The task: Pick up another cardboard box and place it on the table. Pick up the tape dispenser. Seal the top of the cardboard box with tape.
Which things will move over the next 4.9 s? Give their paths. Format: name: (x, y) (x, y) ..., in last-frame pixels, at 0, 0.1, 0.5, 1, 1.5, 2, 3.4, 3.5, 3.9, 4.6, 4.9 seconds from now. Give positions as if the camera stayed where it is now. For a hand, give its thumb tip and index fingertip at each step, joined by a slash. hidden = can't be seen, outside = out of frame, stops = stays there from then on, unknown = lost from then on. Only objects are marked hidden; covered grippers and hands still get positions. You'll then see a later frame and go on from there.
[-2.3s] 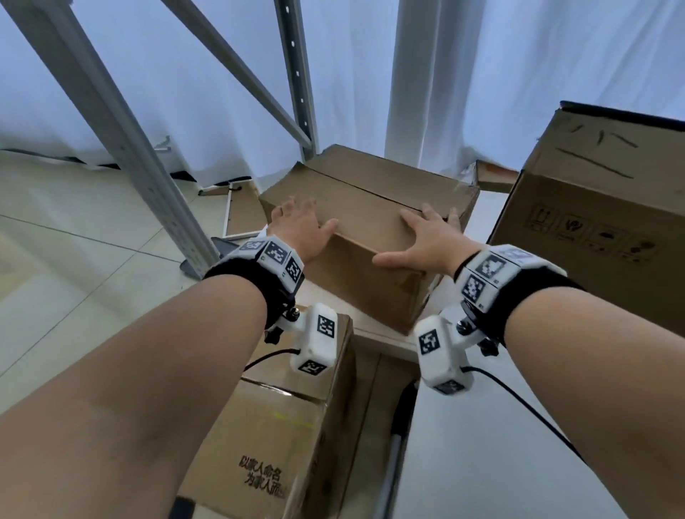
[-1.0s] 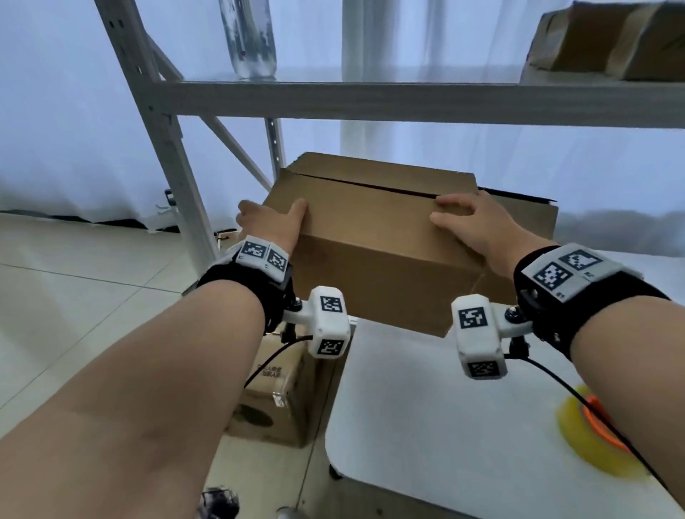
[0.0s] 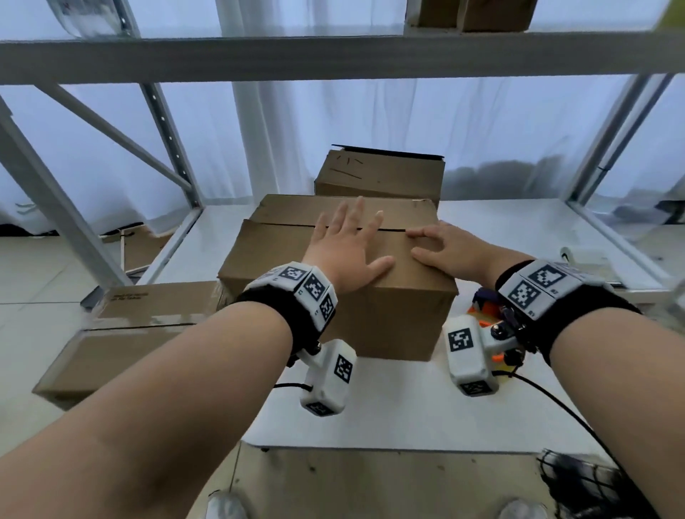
plain brown cardboard box: (342, 273) (355, 279) stops
orange and blue tape dispenser: (487, 321) (487, 321) (489, 336) (506, 296) (387, 196) (329, 183) (329, 203) (326, 202) (321, 201) (316, 188) (347, 183)
left hand: (393, 256)/(381, 208) (422, 255)/(405, 212) (452, 251)/(412, 222) (422, 239)/(406, 218) (312, 234)/(294, 213) (308, 244)/(298, 239) (278, 186)/(280, 197) (279, 188)/(281, 198) (277, 197)/(273, 202) (269, 189)/(267, 196) (262, 190)/(258, 195)
right hand: (409, 249)/(407, 230) (442, 240)/(450, 215) (481, 326)/(508, 307) (518, 294)/(537, 279) (391, 200)/(405, 164) (340, 188)/(338, 144) (340, 222)/(340, 179) (325, 222)/(338, 179) (319, 207)/(323, 175) (305, 205)/(316, 162) (333, 200)/(346, 157)

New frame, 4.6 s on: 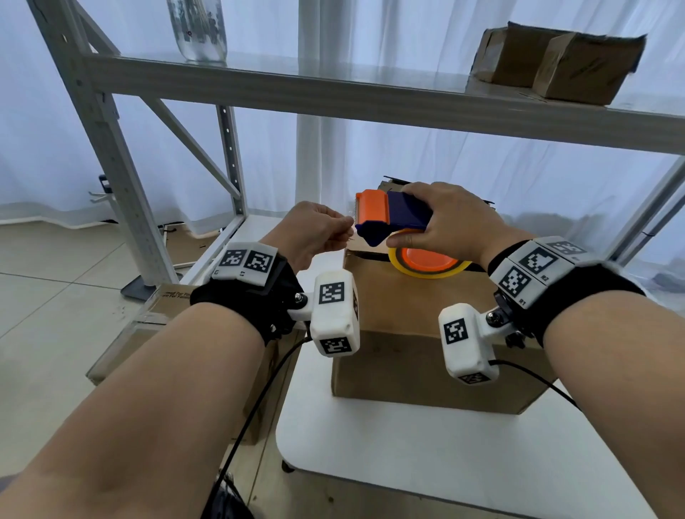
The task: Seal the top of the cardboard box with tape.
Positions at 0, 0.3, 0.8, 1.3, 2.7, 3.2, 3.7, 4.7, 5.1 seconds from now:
orange and blue tape dispenser: (413, 232) (440, 231) (437, 247) (416, 250) (419, 249) (408, 256) stops
left hand: (350, 221)/(349, 227) (342, 220)/(338, 225) (348, 237)/(349, 240) (321, 248)/(322, 252) (302, 239)/(303, 246) (301, 254)/(299, 256) (299, 267)/(299, 267) (326, 273)/(316, 294) (342, 276)/(322, 300)
right hand: (386, 242)/(397, 202) (411, 240)/(424, 200) (405, 252)/(422, 220) (382, 258)/(395, 219) (385, 260)/(395, 219) (374, 267)/(388, 234) (369, 269)/(383, 236) (372, 267)/(388, 237) (372, 267)/(389, 238)

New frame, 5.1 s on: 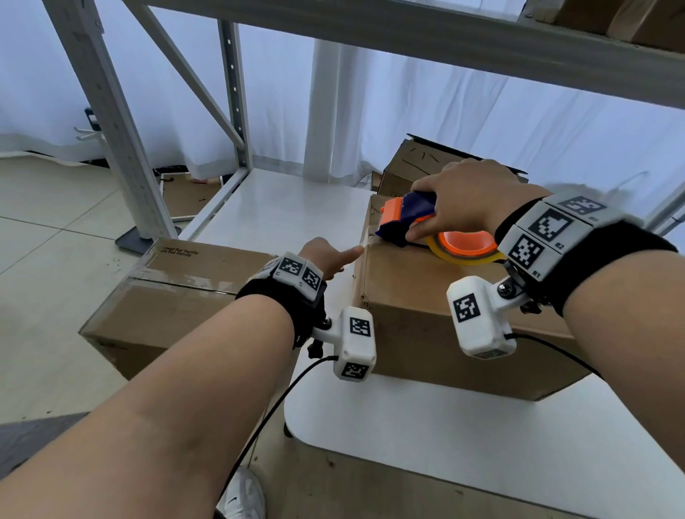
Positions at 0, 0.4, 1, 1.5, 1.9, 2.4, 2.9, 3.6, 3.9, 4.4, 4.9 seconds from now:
orange and blue tape dispenser: (443, 227) (441, 226) (438, 227) (440, 228) (438, 228) (443, 227) (477, 232) (478, 231) (471, 233) stops
left hand: (363, 244)/(339, 270) (350, 245)/(320, 246) (349, 182)/(374, 245) (356, 198)/(371, 264) (390, 261)/(383, 231) (388, 250)/(375, 219) (389, 245)/(381, 221) (426, 268)/(394, 219) (415, 273)/(381, 225) (414, 266)/(382, 217) (437, 287)/(379, 230)
right hand: (401, 238)/(421, 204) (401, 238)/(421, 204) (401, 239)/(417, 202) (401, 241)/(418, 205) (401, 241)/(417, 202) (413, 241)/(402, 182) (444, 246)/(439, 194) (446, 239)/(438, 188) (439, 243)/(427, 190) (443, 248)/(430, 196) (440, 248)/(431, 198)

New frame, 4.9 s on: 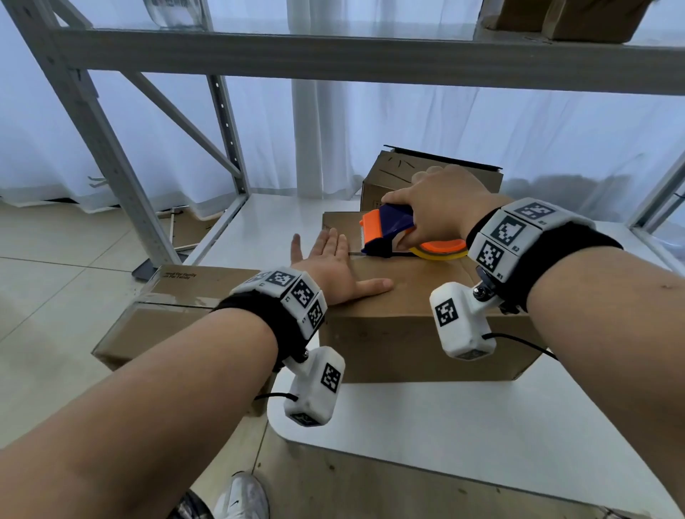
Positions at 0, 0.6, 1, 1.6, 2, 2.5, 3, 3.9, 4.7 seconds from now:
orange and blue tape dispenser: (420, 232) (410, 232) (414, 232) (438, 237) (437, 239) (439, 241) (436, 244) (484, 247) (481, 249)
left hand: (391, 282)/(341, 236) (365, 279)/(347, 225) (366, 279)/(343, 218) (365, 281)/(346, 230) (380, 283)/(359, 239) (377, 276)/(352, 222) (367, 274)/(335, 232) (389, 272)/(357, 229) (429, 286)/(397, 231)
right hand: (390, 247)/(383, 202) (379, 246)/(382, 207) (380, 248)/(382, 204) (406, 252)/(405, 208) (404, 254)/(403, 214) (408, 253)/(406, 213) (406, 255)/(402, 216) (453, 260)/(444, 210) (451, 261)/(442, 217)

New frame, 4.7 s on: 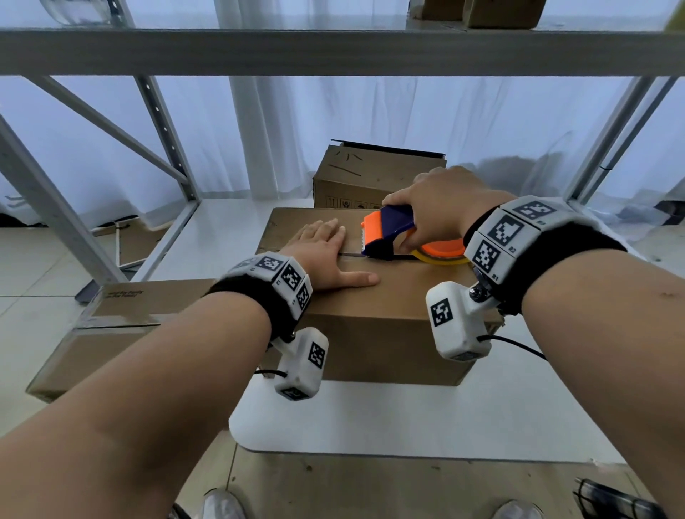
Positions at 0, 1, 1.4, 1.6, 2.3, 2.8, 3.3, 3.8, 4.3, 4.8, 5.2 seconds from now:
orange and blue tape dispenser: (422, 234) (422, 237) (419, 237) (391, 238) (383, 244) (398, 242) (393, 245) (403, 240) (418, 241) stops
left hand: (377, 276)/(344, 225) (379, 277)/(337, 235) (371, 276)/(331, 235) (342, 280)/(309, 237) (344, 282)/(318, 233) (342, 281)/(313, 233) (330, 278)/(292, 242) (343, 279)/(305, 241) (342, 284)/(307, 241) (385, 295)/(353, 249) (372, 286)/(342, 230)
right hand: (394, 249)/(384, 207) (392, 253)/(383, 210) (390, 252)/(384, 211) (363, 255)/(360, 213) (355, 258)/(355, 226) (372, 256)/(356, 208) (368, 257)/(356, 219) (380, 255)/(371, 213) (392, 257)/(380, 212) stops

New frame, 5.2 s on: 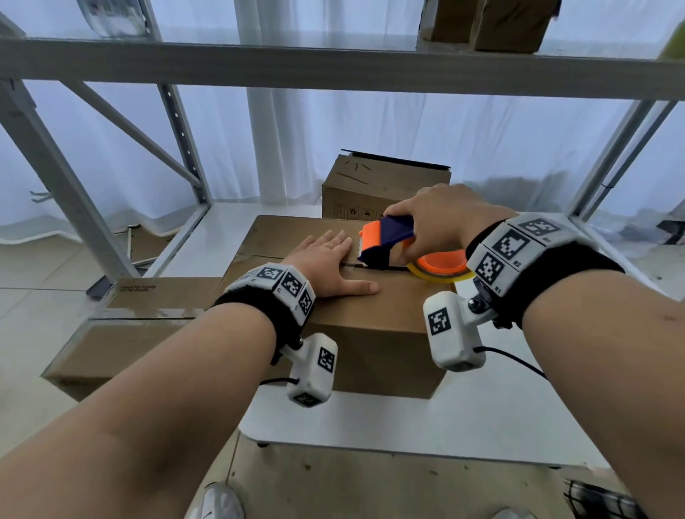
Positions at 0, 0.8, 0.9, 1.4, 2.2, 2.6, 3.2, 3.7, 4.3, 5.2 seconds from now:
orange and blue tape dispenser: (420, 246) (454, 247) (454, 246) (451, 248) (453, 231) (465, 250) (456, 249) (425, 248) (428, 248) (430, 253)
left hand: (377, 286)/(350, 233) (368, 279)/(346, 234) (362, 278)/(335, 232) (410, 285)/(376, 235) (361, 284)/(313, 239) (370, 286)/(336, 242) (392, 293)/(363, 248) (361, 287)/(336, 240) (378, 287)/(355, 238) (377, 288)/(342, 246)
right hand: (392, 258)/(384, 221) (426, 259)/(416, 218) (428, 256)/(417, 214) (424, 259)/(413, 214) (425, 240)/(414, 201) (436, 256)/(424, 215) (428, 258)/(424, 223) (395, 257)/(393, 222) (399, 261)/(391, 220) (403, 264)/(395, 228)

